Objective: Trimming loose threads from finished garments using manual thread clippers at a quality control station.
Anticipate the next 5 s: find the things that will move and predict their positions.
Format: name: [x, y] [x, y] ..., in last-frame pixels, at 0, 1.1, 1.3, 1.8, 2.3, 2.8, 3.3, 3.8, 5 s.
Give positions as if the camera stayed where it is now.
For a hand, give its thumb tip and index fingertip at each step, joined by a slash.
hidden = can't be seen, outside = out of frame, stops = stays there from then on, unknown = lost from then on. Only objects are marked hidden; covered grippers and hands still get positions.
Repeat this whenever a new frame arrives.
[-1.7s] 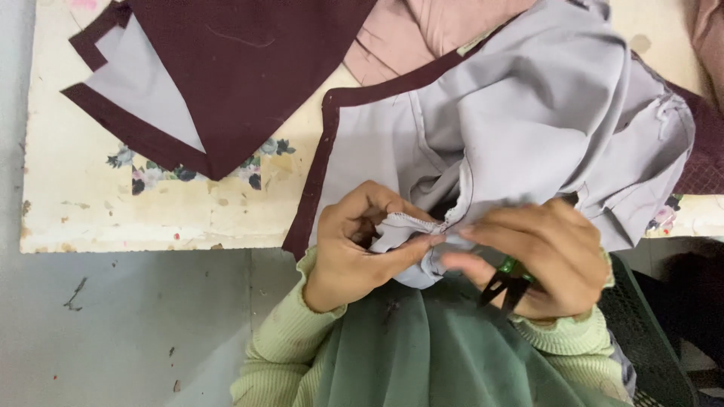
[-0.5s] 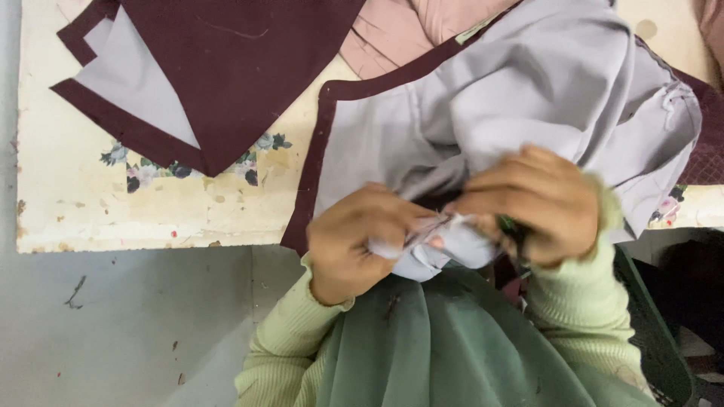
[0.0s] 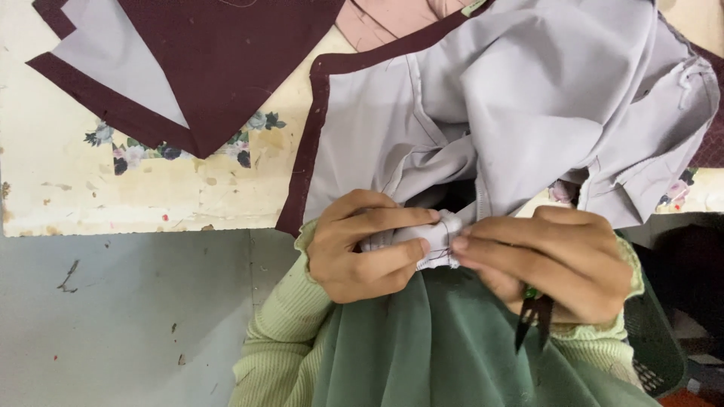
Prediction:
lavender-lined garment with maroon trim: [509, 124] [503, 135] [500, 136] [498, 139] [495, 136] [497, 137] [494, 138] [494, 137] [409, 138]
green and black thread clippers: [535, 311] [569, 270] [584, 358] [571, 383] [495, 304] [519, 371] [507, 310] [547, 252] hidden
left hand: [419, 238]/[420, 249] [416, 248]/[411, 267] [407, 260]/[415, 270] [446, 265]/[450, 278] [432, 248]/[442, 254] [433, 256]/[439, 264] [433, 259]/[442, 266] [432, 260]/[436, 268] [291, 120]/[303, 117]
right hand: [466, 260]/[460, 247] [507, 260]/[498, 254] [496, 318]/[486, 313] [498, 337]/[489, 325] [457, 248]/[462, 236] [473, 333]/[461, 332] [463, 267]/[470, 257] [483, 252]/[496, 260] [639, 111]/[634, 66]

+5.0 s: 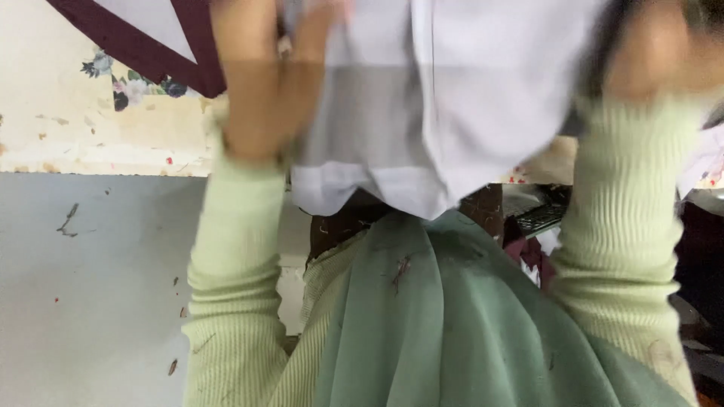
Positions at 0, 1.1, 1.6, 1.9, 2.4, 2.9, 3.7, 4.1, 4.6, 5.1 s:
lavender-lined garment with maroon trim: [441, 85] [487, 105] [637, 24] [564, 24] [492, 25] [493, 33] [493, 35] [496, 31] [501, 42] [534, 48]
green and black thread clippers: hidden [694, 98] [717, 95] outside outside [648, 123] [645, 163] [663, 123] [635, 140] [659, 217]
left hand: [321, 38]/[336, 33] [259, 56]/[266, 28] unknown
right hand: [696, 73]/[701, 19] [665, 89]/[676, 82] unknown

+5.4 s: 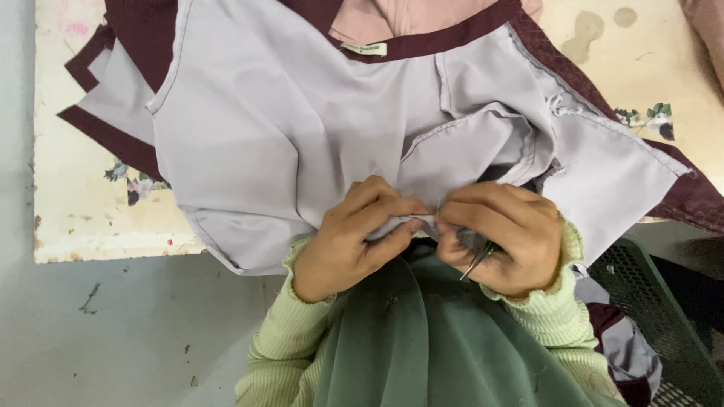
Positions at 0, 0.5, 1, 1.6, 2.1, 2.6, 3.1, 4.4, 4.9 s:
lavender-lined garment with maroon trim: [390, 136] [370, 130] [394, 134] [387, 142] [346, 155] [333, 158] [344, 154] [335, 160] [333, 161]
green and black thread clippers: [484, 253] [567, 229] [511, 247] [553, 270] [504, 225] [490, 235] [499, 296] [491, 270] [476, 244]
left hand: [415, 224]/[423, 209] [374, 189]/[399, 189] [438, 218]/[408, 229] [425, 211]/[384, 212] [410, 225]/[375, 225] [408, 231]/[380, 240] [406, 232]/[421, 233] [420, 236]/[419, 219] [409, 238]/[417, 234]
right hand: [442, 220]/[442, 218] [539, 209]/[533, 193] [463, 212]/[473, 201] [531, 264]/[524, 245] [475, 226]/[476, 226] [472, 241]/[478, 209] [470, 253]/[471, 255] [449, 241]/[452, 240] [461, 253]/[471, 222]

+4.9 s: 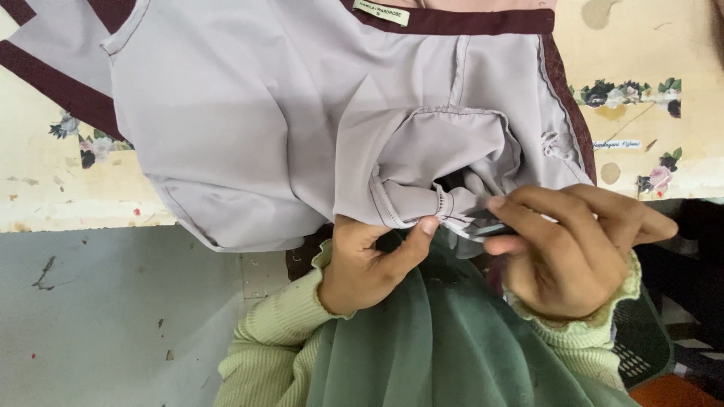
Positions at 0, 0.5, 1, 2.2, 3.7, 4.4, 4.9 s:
lavender-lined garment with maroon trim: [345, 122] [344, 121] [342, 114] [333, 113] [319, 142] [320, 140] [351, 112]
green and black thread clippers: [503, 224] [516, 267] [496, 267] [508, 212] [570, 184] [559, 185] outside
left hand: [433, 216]/[442, 211] [438, 222]/[450, 215] [431, 220]/[437, 200] [422, 212]/[409, 219] [349, 195]/[366, 203] [351, 150]/[362, 148] outside
right hand: [487, 234]/[497, 198] [476, 239]/[480, 220] [470, 220]/[455, 205] [498, 231]/[501, 193] [523, 162]/[533, 150] [508, 153]/[515, 141] outside

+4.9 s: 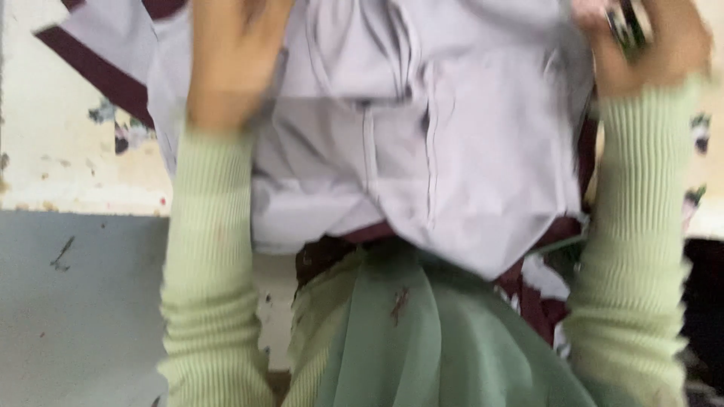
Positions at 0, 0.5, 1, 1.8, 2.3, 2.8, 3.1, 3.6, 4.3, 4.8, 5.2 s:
lavender-lined garment with maroon trim: [385, 124] [374, 120] [374, 120] [396, 131] [408, 136] [398, 134] [400, 133] [403, 130] [385, 125] stops
green and black thread clippers: [626, 25] [648, 220] [640, 239] [639, 268] [639, 236] [623, 242] [619, 248] [646, 260] [705, 272] [658, 219] [655, 162]
left hand: outside [268, 173]/[277, 169] [389, 194]/[391, 185] [566, 226]/[585, 210] [571, 227]/[579, 216] [560, 223]/[569, 213] [565, 229]/[573, 215] [563, 230]/[574, 217] [503, 262]/[519, 252] [575, 195]/[554, 192] [564, 195]/[612, 160]
right hand: [600, 25]/[621, 21] [629, 174]/[624, 180] [620, 195]/[619, 199] [598, 231]/[605, 230] [632, 224]/[638, 217] [626, 234]/[621, 227] [576, 259]/[622, 211] [605, 259]/[602, 221] [605, 254]/[692, 206] [628, 178]/[593, 187] [675, 174]/[664, 125]

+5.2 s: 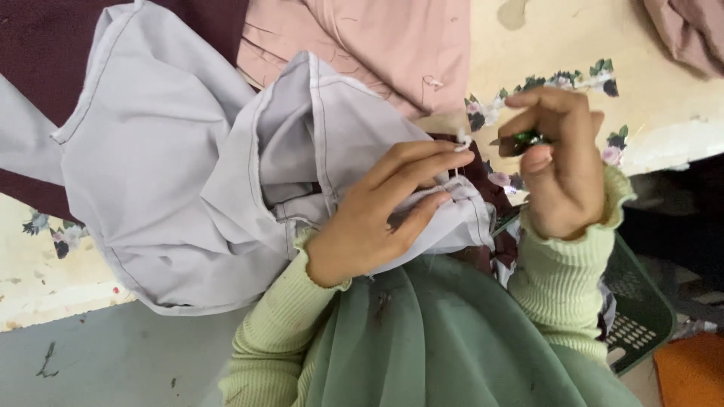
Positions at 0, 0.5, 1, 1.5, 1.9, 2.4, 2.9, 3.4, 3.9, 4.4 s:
green and black thread clippers: [518, 142] [508, 202] [505, 252] [516, 231] [513, 212] [501, 261] [494, 243] [536, 247] [522, 279] [481, 296]
left hand: [446, 196]/[468, 157] [441, 200]/[446, 182] [446, 200]/[450, 196] [438, 197]/[442, 201] [440, 200]/[444, 204] [435, 200]/[443, 206] [443, 208]/[451, 207] [445, 214]/[446, 214] [440, 211]/[444, 217] [446, 222]/[440, 225]
right hand: [531, 153]/[520, 103] [486, 191]/[494, 153] [468, 205]/[476, 197] [506, 255]/[510, 219] [469, 230]/[484, 205] [462, 216]/[469, 209] [458, 205]/[467, 202] [516, 272]/[514, 215] [471, 237]/[490, 228] [445, 267]/[454, 268]

